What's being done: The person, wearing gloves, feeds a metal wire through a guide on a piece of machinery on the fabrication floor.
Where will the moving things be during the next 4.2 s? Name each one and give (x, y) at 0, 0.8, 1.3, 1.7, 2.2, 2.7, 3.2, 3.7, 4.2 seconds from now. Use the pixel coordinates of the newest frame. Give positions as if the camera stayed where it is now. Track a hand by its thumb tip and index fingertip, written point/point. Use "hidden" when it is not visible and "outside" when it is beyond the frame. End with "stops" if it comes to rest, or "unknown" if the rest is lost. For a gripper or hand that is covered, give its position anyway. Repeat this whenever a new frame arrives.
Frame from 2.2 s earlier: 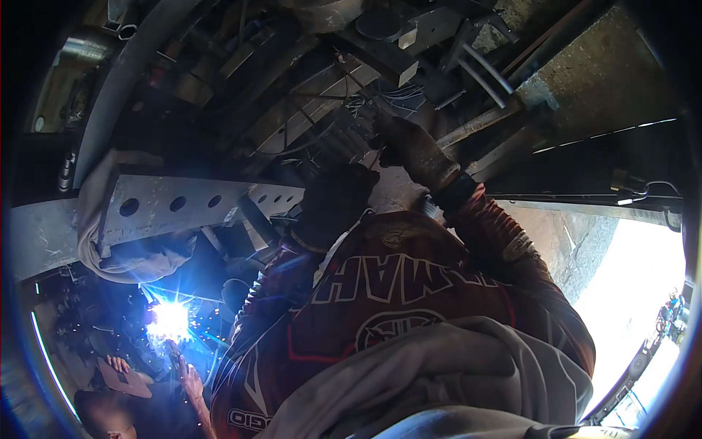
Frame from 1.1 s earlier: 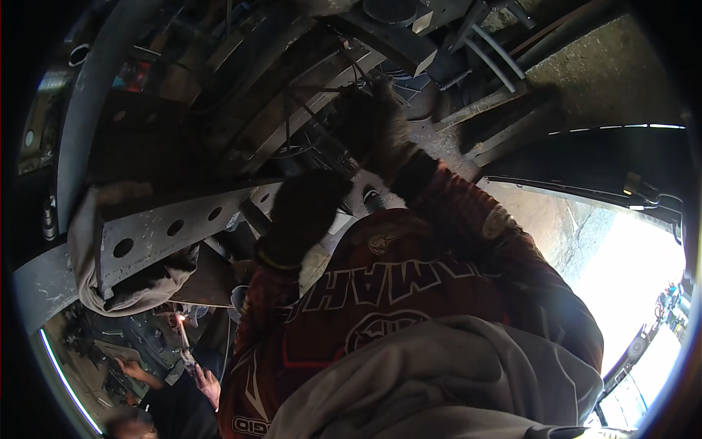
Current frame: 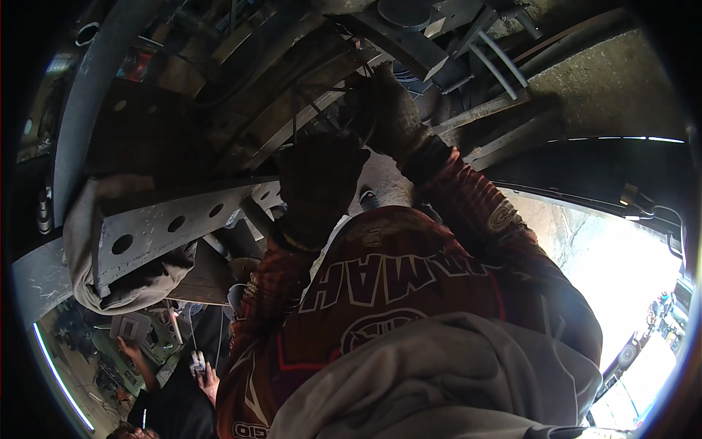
left hand: (355, 157)/(348, 137) (340, 153)/(342, 126) (355, 146)/(360, 120) (339, 148)/(332, 137) (348, 159)/(343, 145) (328, 155)/(325, 143) (347, 140)/(338, 127) (344, 144)/(328, 144) (347, 147)/(329, 156)
right hand: (387, 63)/(352, 84) (361, 109)/(336, 108) (359, 121)/(347, 110) (352, 106)/(339, 110) (361, 118)/(350, 127) (342, 127)/(336, 142) (354, 114)/(340, 117) (346, 121)/(332, 119) (351, 127)/(338, 126)

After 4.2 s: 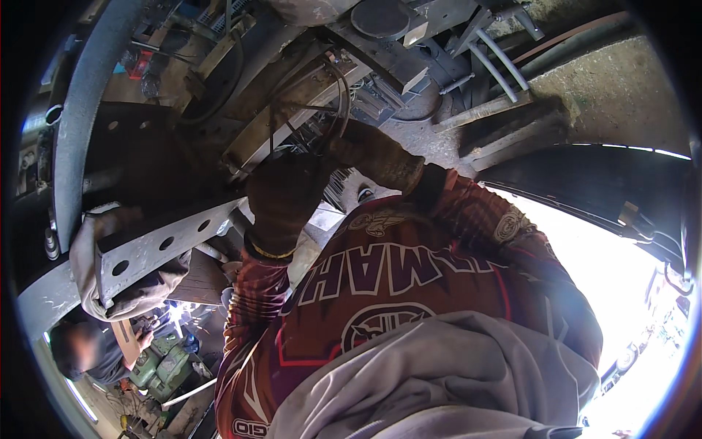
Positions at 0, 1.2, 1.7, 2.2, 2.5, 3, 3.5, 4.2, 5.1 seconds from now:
curved metal wire: (346, 113) (333, 120) (337, 109) (339, 110) (339, 109) (329, 120) (324, 133) (327, 127) (326, 120)
left hand: (325, 162)/(307, 171) (297, 162)/(290, 158) (330, 144)/(316, 143) (328, 144)/(315, 143) (328, 142)/(319, 138) (327, 157)/(314, 156) (378, 185)/(357, 151) (326, 175)/(318, 164) (302, 157)/(293, 157)
right hand: (326, 143)/(317, 139) (295, 158)/(301, 139) (329, 118)/(323, 129) (332, 117)/(320, 130) (329, 121)/(317, 121) (340, 141)/(341, 111) (371, 119)/(364, 129) (333, 145)/(329, 136) (320, 154)/(311, 133)

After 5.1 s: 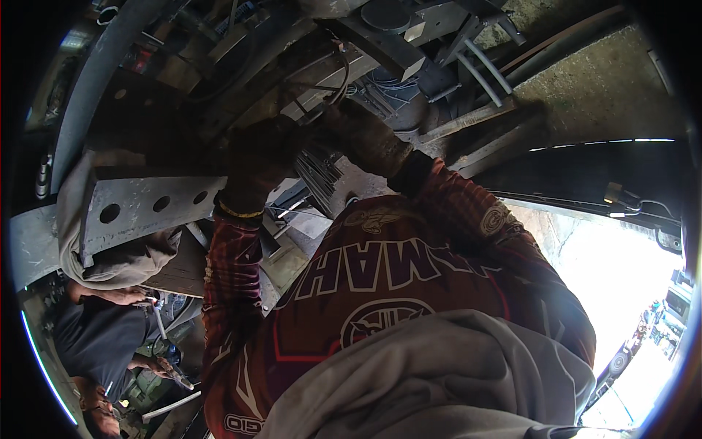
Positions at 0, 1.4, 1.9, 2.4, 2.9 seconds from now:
left hand: (308, 133)/(299, 133) (314, 148)/(318, 141) (298, 138)/(305, 130) (301, 135)/(292, 130) (323, 130)/(321, 125)
right hand: (325, 133)/(318, 112) (344, 107)/(320, 106) (325, 110)/(320, 109) (318, 111)/(315, 111) (339, 104)/(326, 105)

